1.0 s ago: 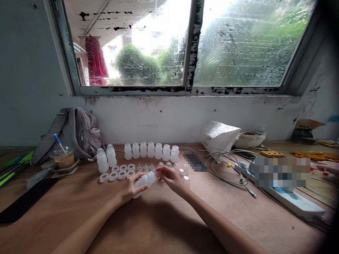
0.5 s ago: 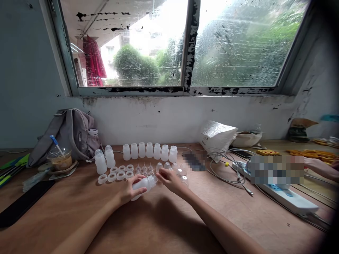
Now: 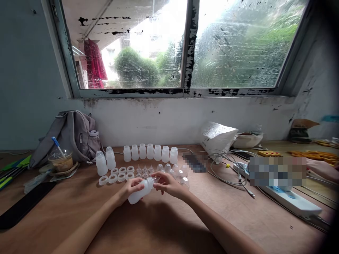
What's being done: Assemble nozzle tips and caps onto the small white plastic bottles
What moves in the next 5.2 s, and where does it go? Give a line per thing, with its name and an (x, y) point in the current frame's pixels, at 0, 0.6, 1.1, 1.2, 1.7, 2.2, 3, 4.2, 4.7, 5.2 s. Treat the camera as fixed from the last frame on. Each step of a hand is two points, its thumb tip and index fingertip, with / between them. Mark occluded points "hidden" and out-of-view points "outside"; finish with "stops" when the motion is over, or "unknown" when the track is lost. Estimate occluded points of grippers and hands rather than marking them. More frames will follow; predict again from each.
white plastic bottle: (139, 192) (141, 195) (145, 190) (144, 187) (142, 184) (142, 184) (143, 187) (149, 187) stops
white collar with clear nozzle: (150, 183) (152, 189) (154, 186) (154, 183) (151, 179) (151, 178) (153, 181) (150, 173) (149, 176) (148, 176)
clear dome cap: (184, 183) (184, 183) (184, 183) (184, 183) (184, 183) (162, 173) (156, 180) (151, 170) (148, 172) (148, 171)
left hand: (145, 185)/(148, 184) (147, 204)/(150, 190) (148, 196)/(150, 179) (147, 193)/(149, 177) (145, 189)/(144, 176) (144, 189)/(144, 176) (146, 192)/(146, 179) (151, 191)/(149, 176) (153, 197)/(149, 179) (152, 197)/(148, 180)
right hand: (154, 185)/(151, 179) (151, 190)/(155, 194) (154, 180)/(161, 192) (158, 173)/(162, 182) (183, 182)/(182, 179) (166, 167)/(165, 171) (161, 176)/(161, 178) (161, 173)/(154, 165) (159, 176)/(153, 170) (159, 175)/(154, 171)

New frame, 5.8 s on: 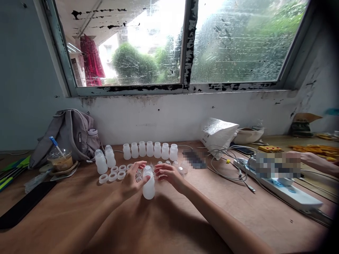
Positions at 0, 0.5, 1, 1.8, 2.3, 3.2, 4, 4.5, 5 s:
white plastic bottle: (149, 187) (126, 149) (119, 154) stops
white collar with clear nozzle: (148, 174) (123, 140) (117, 146) stops
clear dome cap: (147, 170) (122, 137) (116, 143) stops
white screw ring: (129, 174) (129, 174) (129, 174) (129, 174) (129, 174) (132, 173) (147, 188) stops
clear nozzle tip: hidden (139, 180) (139, 180) (139, 180) (139, 180) (142, 181) (148, 189) stops
left hand: (149, 176)/(147, 164) (125, 140)/(122, 135) (119, 144)/(114, 142) (121, 144)/(118, 137) (133, 176)/(131, 174) (135, 175)/(134, 169) (149, 195)/(152, 184) (148, 189)/(150, 183) (145, 179)/(147, 178)
right hand: (160, 171)/(157, 168) (159, 174)/(156, 171) (157, 178)/(154, 176) (156, 179)/(153, 177) (153, 182)/(151, 181) (145, 183)/(145, 179) (154, 183)/(151, 184) (156, 184)/(151, 183) (153, 186)/(151, 183)

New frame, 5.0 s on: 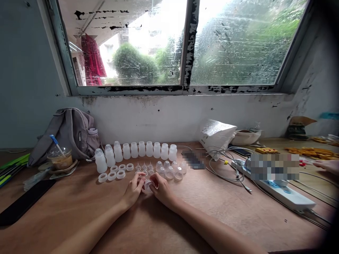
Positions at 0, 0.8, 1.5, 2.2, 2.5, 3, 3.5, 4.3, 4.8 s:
white plastic bottle: (126, 151) (126, 151) (126, 151) (128, 151) (136, 159) (150, 181) (154, 180) (151, 184) (155, 187)
white screw ring: (148, 186) (150, 185) (152, 185) (155, 185) (157, 181) (159, 170) (164, 174) (160, 178) (163, 183)
clear nozzle tip: (147, 186) (149, 184) (151, 184) (155, 183) (158, 180) (163, 170) (168, 173) (165, 177) (167, 181)
left hand: (145, 178)/(146, 177) (144, 191)/(150, 182) (145, 181)/(148, 180) (130, 149)/(130, 148) (134, 155)/(134, 153) (150, 178)/(147, 168) (157, 188)/(153, 173) (154, 188)/(153, 176) (156, 192)/(156, 177)
right hand: (152, 185)/(151, 182) (153, 184)/(152, 178) (156, 184)/(152, 181) (158, 186)/(152, 179) (157, 180)/(152, 177) (164, 170)/(160, 167) (167, 178)/(165, 172) (168, 176)/(167, 177) (167, 174)/(173, 185)

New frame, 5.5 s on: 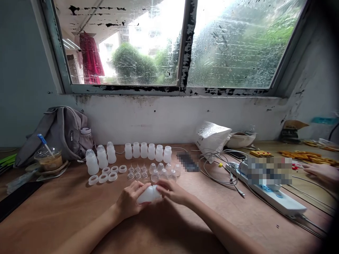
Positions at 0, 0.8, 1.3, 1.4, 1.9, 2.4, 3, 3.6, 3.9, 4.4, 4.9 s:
white plastic bottle: (146, 195) (142, 187) (141, 187) (141, 187) (142, 192) (145, 191) (144, 184) (144, 185) (138, 163) (121, 151) (120, 151)
white screw ring: (156, 192) (151, 182) (151, 182) (151, 182) (151, 186) (154, 183) (143, 168) (144, 172) (136, 152) (120, 142) (119, 143)
clear nozzle tip: (159, 190) (156, 180) (156, 179) (156, 180) (157, 183) (159, 179) (143, 163) (144, 168) (135, 147) hidden hidden
clear dome cap: (172, 175) (168, 170) (157, 178) (156, 179) (156, 183) (159, 179) (143, 163) (144, 168) (135, 147) (120, 139) (119, 141)
left hand: (148, 202)/(151, 184) (144, 192)/(145, 180) (144, 193)/(144, 179) (144, 193)/(144, 179) (146, 197)/(146, 185) (149, 194)/(149, 186) (144, 185)/(145, 175) (147, 173)/(147, 160) (139, 148)/(138, 145) (124, 140)/(122, 139) (122, 141)/(120, 140)
right hand: (157, 186)/(156, 189) (174, 166)/(169, 161) (163, 176)/(159, 174) (162, 176)/(158, 175) (161, 179)/(159, 181) (163, 174)/(161, 178) (166, 171)/(160, 174) (161, 176)/(157, 181) stops

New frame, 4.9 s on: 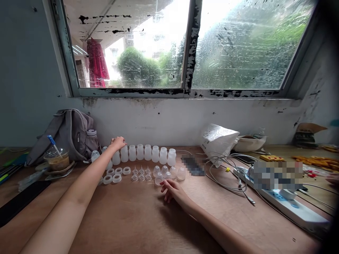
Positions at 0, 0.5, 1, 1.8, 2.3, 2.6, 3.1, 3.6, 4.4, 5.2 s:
white screw ring: (117, 179) (117, 179) (116, 178) (144, 189) (146, 195) (146, 194) (146, 192) (149, 192) (144, 188) (143, 188)
clear nozzle tip: (148, 177) (148, 177) (148, 177) (148, 192) (147, 195) (147, 195) (144, 193) (147, 192) (145, 189) (148, 188)
left hand: (126, 143)/(124, 142) (128, 151)/(127, 149) (120, 179)/(118, 178) (149, 193)/(146, 184) (151, 203)/(149, 189) (151, 198)/(149, 190) (145, 184)/(146, 187) (148, 192)/(147, 190) (142, 187)/(143, 186) (136, 167)/(137, 167)
right hand: (164, 180)/(161, 185) (163, 181)/(161, 183) (148, 171)/(149, 172) (157, 193)/(150, 189) (157, 192)/(150, 189) (156, 192)/(149, 189) (149, 190)/(148, 189) (152, 190)/(152, 189) (148, 187)/(147, 185) (149, 185)/(151, 191)

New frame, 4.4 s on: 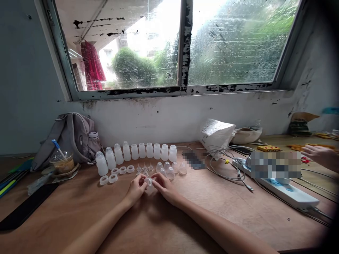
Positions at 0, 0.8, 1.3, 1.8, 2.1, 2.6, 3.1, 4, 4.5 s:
white plastic bottle: (135, 152) (135, 152) (134, 152) (138, 179) (143, 180) (142, 183) (143, 186) (145, 191) (142, 187)
white screw ring: (149, 183) (148, 183) (149, 184) (152, 179) (153, 174) (153, 179) (153, 183) (155, 185) (152, 185)
clear nozzle tip: (150, 184) (152, 182) (153, 183) (156, 179) (158, 174) (158, 178) (158, 182) stops
left hand: (147, 183)/(148, 181) (139, 165)/(140, 165) (138, 151)/(137, 149) (141, 176)/(143, 173) (146, 185)/(142, 171) (146, 190)/(144, 176) (147, 193)/(147, 179) (150, 199)/(150, 181) (145, 194)/(147, 179)
right hand: (153, 182)/(152, 180) (154, 180)/(156, 186) (154, 180)/(157, 188) (157, 178)/(156, 179) (161, 174)/(159, 173) (160, 177)/(159, 177) (158, 179)/(161, 185) (155, 189)/(158, 189) (171, 170)/(167, 165)

